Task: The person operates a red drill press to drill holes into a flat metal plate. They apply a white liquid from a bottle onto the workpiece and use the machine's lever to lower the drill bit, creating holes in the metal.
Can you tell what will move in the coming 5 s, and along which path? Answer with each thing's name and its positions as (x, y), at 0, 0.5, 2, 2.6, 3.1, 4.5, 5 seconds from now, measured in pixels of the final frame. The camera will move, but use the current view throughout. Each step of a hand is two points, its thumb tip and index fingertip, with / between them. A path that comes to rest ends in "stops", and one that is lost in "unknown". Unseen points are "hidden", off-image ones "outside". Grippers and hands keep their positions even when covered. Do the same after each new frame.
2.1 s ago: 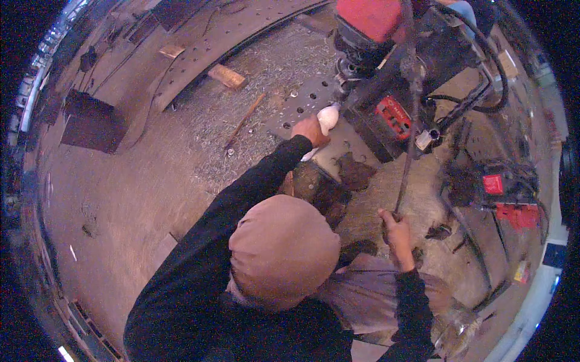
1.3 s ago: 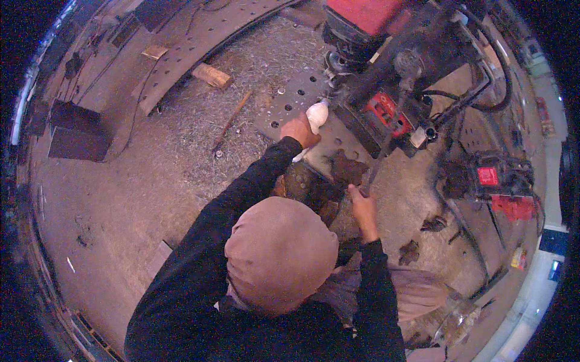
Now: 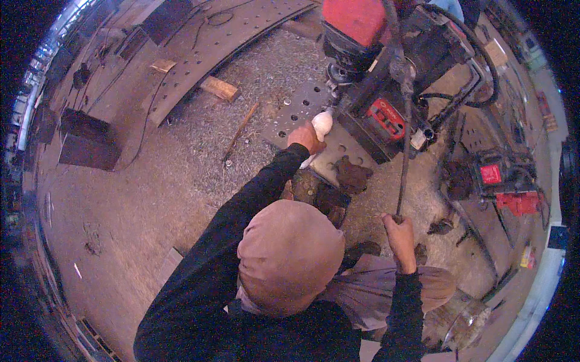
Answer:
long metal drill press feed lever: (406, 154) (408, 152) (410, 153) (411, 155) (425, 158) (416, 163) (409, 160)

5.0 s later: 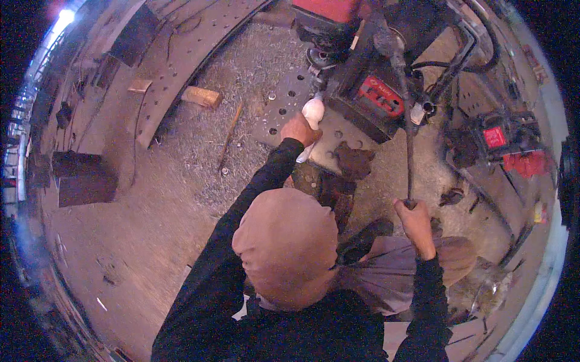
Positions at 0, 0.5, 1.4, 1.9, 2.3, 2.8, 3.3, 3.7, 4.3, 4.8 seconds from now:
long metal drill press feed lever: (410, 136) (402, 135) stops
right hand: (395, 201)/(405, 206) (395, 199)/(404, 209) (395, 201)/(403, 214) (396, 204)/(403, 216) (397, 203)/(402, 215) (397, 205)/(404, 217) stops

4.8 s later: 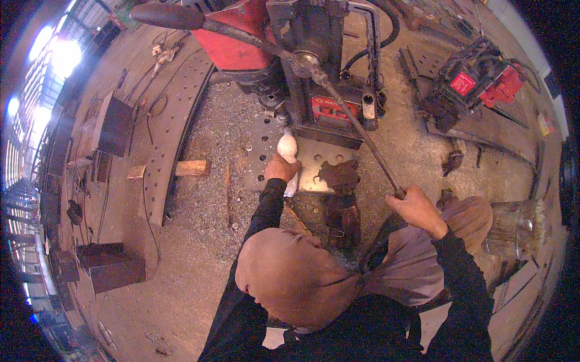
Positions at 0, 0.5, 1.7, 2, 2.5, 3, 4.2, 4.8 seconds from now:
long metal drill press feed lever: (363, 133) (364, 132) (364, 133) (376, 128) (392, 120) (389, 115) stops
right hand: (390, 198)/(403, 208) (386, 194)/(400, 200) (368, 190)/(381, 194) (384, 191)/(398, 193) (405, 189)/(415, 199) (404, 189)/(414, 199) (408, 192)/(419, 190) (408, 193)/(419, 194)

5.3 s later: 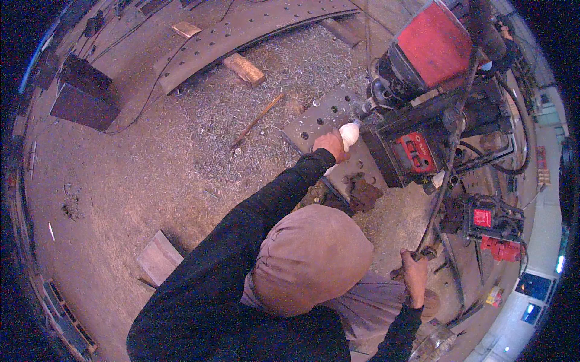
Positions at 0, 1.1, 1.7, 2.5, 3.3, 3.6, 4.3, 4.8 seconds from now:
white plastic bottle: (345, 140) (345, 141) (346, 141) (345, 140) (340, 142) (339, 141) (333, 137) (333, 138)
long metal drill press feed lever: (440, 193) (441, 194) (441, 194) (441, 194) (403, 177) (397, 161) (411, 180) (417, 185)
left hand: (346, 156)/(333, 139) (345, 155)/(333, 138) (345, 156)/(333, 138) (344, 155)/(333, 139) (341, 156)/(330, 139) (342, 154)/(329, 137) (335, 149)/(323, 129) (338, 150)/(326, 127)
right hand: (403, 252)/(406, 260) (405, 251)/(408, 259) (405, 252)/(405, 262) (405, 254)/(410, 261) (358, 204)/(361, 211) (348, 187)/(353, 191) (388, 235)/(387, 248) (399, 246)/(398, 258)

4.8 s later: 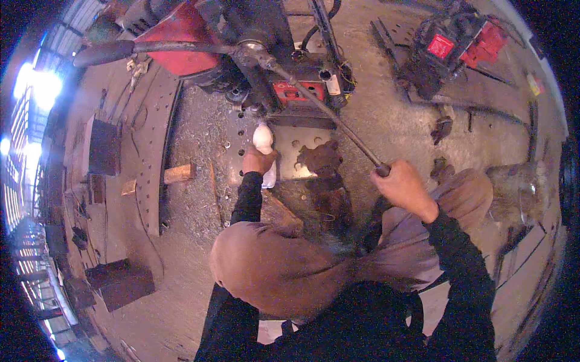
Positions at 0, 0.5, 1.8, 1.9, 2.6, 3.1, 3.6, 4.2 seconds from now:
long metal drill press feed lever: (328, 112) (326, 111) (332, 111) (333, 111) (335, 112) (336, 111) (337, 109) (342, 109)
right hand: (374, 172)/(390, 179) (374, 173)/(390, 179) (379, 175)/(394, 177) (380, 174)/(395, 177) (381, 173)/(397, 178) (382, 172)/(399, 177) (383, 171)/(400, 177) (386, 173)/(404, 178)

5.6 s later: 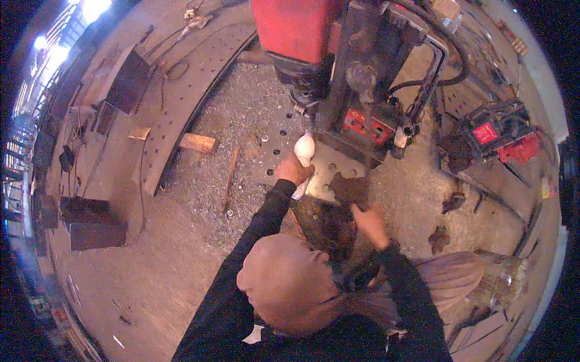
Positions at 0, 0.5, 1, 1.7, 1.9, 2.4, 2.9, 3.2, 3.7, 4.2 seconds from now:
long metal drill press feed lever: (369, 154) (376, 151) (401, 156) (409, 154) stops
right hand: (355, 206)/(362, 210) (367, 208)/(375, 214) (404, 219)/(412, 230) (419, 226)/(426, 239) (422, 227)/(428, 240) (418, 229)/(426, 240) (417, 229)/(424, 239) (421, 230)/(427, 242) stops

